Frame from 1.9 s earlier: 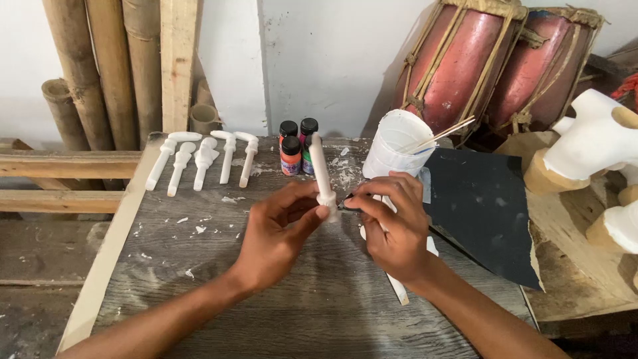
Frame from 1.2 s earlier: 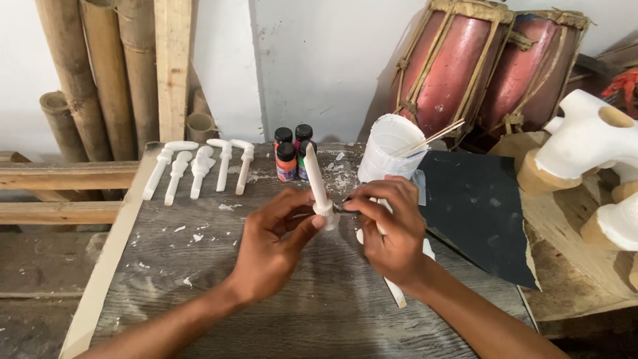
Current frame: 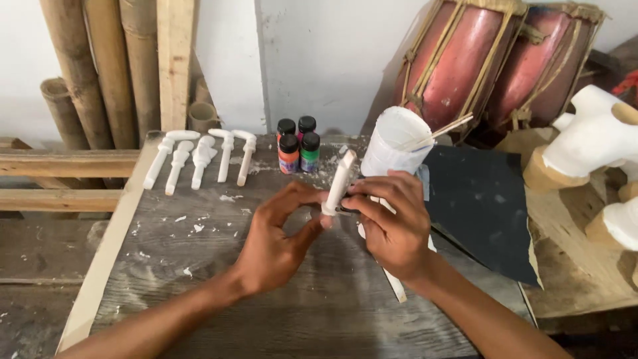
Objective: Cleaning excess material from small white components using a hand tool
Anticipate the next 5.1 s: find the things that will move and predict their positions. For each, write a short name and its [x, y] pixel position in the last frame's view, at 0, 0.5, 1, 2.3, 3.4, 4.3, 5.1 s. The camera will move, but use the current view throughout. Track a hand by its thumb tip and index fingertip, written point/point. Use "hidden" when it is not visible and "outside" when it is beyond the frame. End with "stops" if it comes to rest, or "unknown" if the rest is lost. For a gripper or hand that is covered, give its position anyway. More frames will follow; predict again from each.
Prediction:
small folded piece of dark sandpaper: [349, 206] [351, 209] [343, 214] [341, 210] [347, 204] [345, 205] [359, 181]
left hand: [327, 216]/[331, 199] [333, 221]/[341, 198] [337, 224]/[339, 204] [326, 219]/[330, 195] [329, 217]/[332, 194] stops
right hand: [358, 199]/[344, 205] [353, 204]/[349, 206] [352, 205]/[340, 211] [350, 202]/[337, 208] [356, 196]/[344, 205] [354, 202]/[340, 210] [374, 178]/[359, 182]

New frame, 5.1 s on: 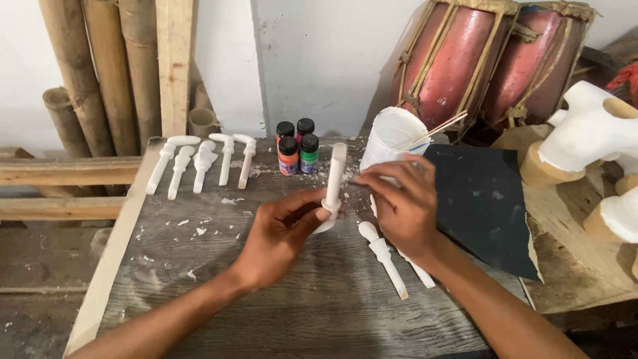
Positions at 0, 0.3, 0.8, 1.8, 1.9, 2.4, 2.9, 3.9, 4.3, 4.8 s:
white L-shaped carved component: [332, 197] [325, 195] [335, 212] [331, 216] [329, 215] [330, 218] [332, 215] [329, 217] stops
small folded piece of dark sandpaper: [359, 181] [357, 201] [366, 215] [368, 207] [372, 194] [371, 198] [354, 220] [372, 197] [355, 224] [368, 214]
left hand: [328, 212]/[337, 193] [330, 212]/[328, 191] [337, 232]/[340, 211] [333, 232]/[329, 217] [331, 232]/[328, 217] [331, 233]/[327, 219] [331, 233]/[323, 221] [331, 231]/[322, 218] [332, 235]/[324, 227] [332, 233]/[324, 219]
right hand: [373, 177]/[359, 181] [363, 202]/[354, 198] [342, 214]/[348, 200] [342, 199]/[347, 192] [354, 185]/[359, 182] [349, 191]/[355, 186] [330, 217]/[338, 213] [352, 188]/[357, 186] [332, 220]/[336, 218] [345, 202]/[345, 202]

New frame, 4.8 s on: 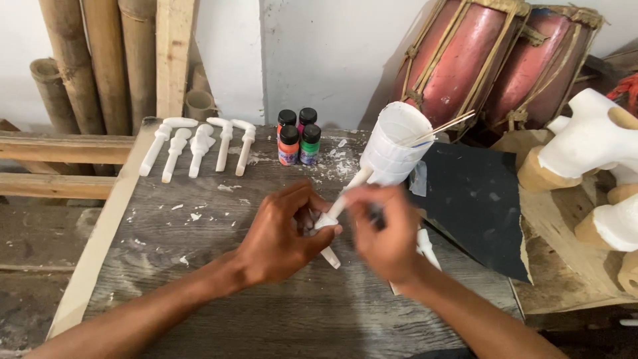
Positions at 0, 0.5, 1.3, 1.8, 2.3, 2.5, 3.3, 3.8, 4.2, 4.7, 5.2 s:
small folded piece of dark sandpaper: [372, 211] [379, 202] [374, 212] [380, 198] [379, 207] [383, 187] [364, 221] [369, 217] [371, 217] [361, 224] [375, 217]
left hand: [334, 228]/[326, 214] [334, 235]/[324, 219] [336, 227]/[321, 218] [336, 227]/[321, 217] [336, 227]/[320, 218] [332, 224]/[319, 217] [343, 228]/[342, 204] [342, 230]/[332, 206] [340, 231]/[332, 212] [333, 227]/[335, 211] [339, 232]/[329, 213]
right hand: [349, 197]/[349, 197] [354, 191]/[362, 189] [353, 201]/[360, 196] [361, 194]/[373, 189] [354, 194]/[360, 189] [370, 177]/[378, 164] [342, 218]/[364, 213] [346, 211]/[360, 208] [349, 210]/[359, 208] [342, 221]/[354, 221] [350, 208]/[366, 209]

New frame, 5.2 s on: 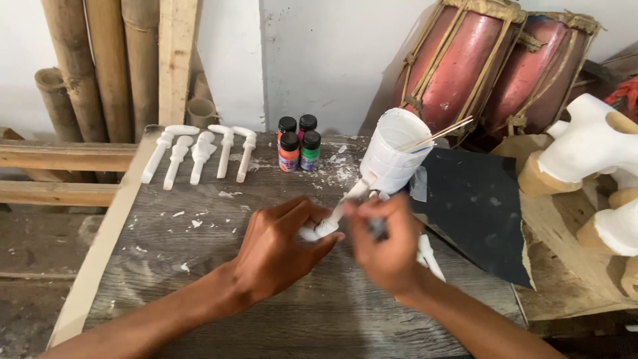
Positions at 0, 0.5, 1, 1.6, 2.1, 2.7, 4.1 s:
white L-shaped carved component: [335, 217] [338, 221] [342, 222] [337, 214] [345, 214] [336, 209] [336, 204]
small folded piece of dark sandpaper: [373, 222] [388, 214] [389, 218] [379, 201] [383, 195] [362, 215] [373, 208]
left hand: [337, 238]/[327, 219] [344, 241]/[329, 224] [349, 250]/[333, 225] [343, 238]/[327, 220] [344, 237]/[330, 237] [338, 226]/[328, 218] [334, 220]/[322, 218]
right hand: [348, 214]/[364, 214] [362, 203]/[384, 205] [362, 204]/[385, 204] [360, 199]/[349, 181] [366, 193]/[370, 176] [341, 213]/[364, 220] [351, 202]/[368, 214]

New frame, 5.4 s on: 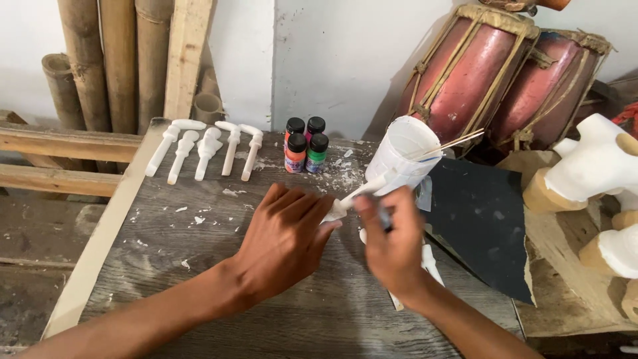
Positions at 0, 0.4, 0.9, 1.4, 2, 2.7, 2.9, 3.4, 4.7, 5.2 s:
small folded piece of dark sandpaper: [381, 213] [365, 215] [395, 202] [371, 216] [441, 176] [403, 186] [387, 204] [376, 223] [404, 191] [399, 195]
left hand: [342, 220]/[324, 220] [337, 220]/[326, 222] [342, 222]/[336, 211] [339, 223]/[333, 211] [344, 229]/[338, 218] [333, 223]/[324, 226] [339, 231]/[339, 234] [344, 232]/[330, 240] [338, 222]/[338, 247] [343, 225]/[339, 215]
right hand: [360, 206]/[373, 217] [345, 211]/[363, 225] [383, 188]/[392, 209] [346, 204]/[365, 219] [436, 168]/[437, 187] [392, 185]/[397, 196] [373, 197]/[381, 206] [355, 222]/[373, 231] [392, 188]/[383, 181] [387, 193]/[376, 193]

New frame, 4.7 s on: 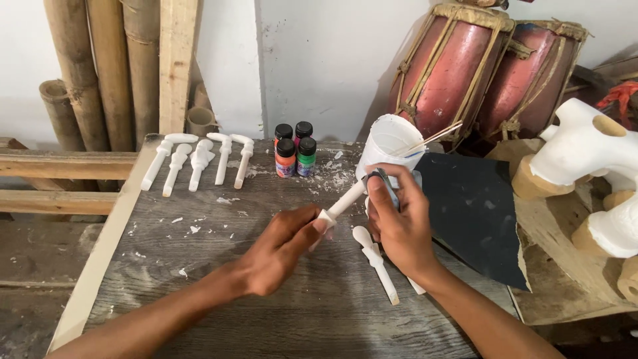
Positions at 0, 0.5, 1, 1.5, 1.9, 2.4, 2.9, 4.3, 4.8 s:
small folded piece of dark sandpaper: [386, 185] [383, 190] [372, 193] [354, 215] [368, 202] [365, 202] [346, 214] [355, 205] [356, 203]
left hand: [323, 219]/[326, 244] [329, 222]/[325, 213] [328, 225]/[327, 217] [325, 222]/[325, 231] [321, 213]/[320, 232] [320, 214]/[321, 245] [319, 217]/[321, 238] [318, 212]/[325, 221] [320, 213]/[327, 219]
right hand: [373, 183]/[366, 177] [370, 188]/[360, 190] [355, 191]/[357, 215] [336, 208]/[353, 232] [354, 195]/[362, 221] [355, 195]/[369, 226] [337, 210]/[352, 239] [343, 200]/[360, 230] [341, 198]/[361, 228]

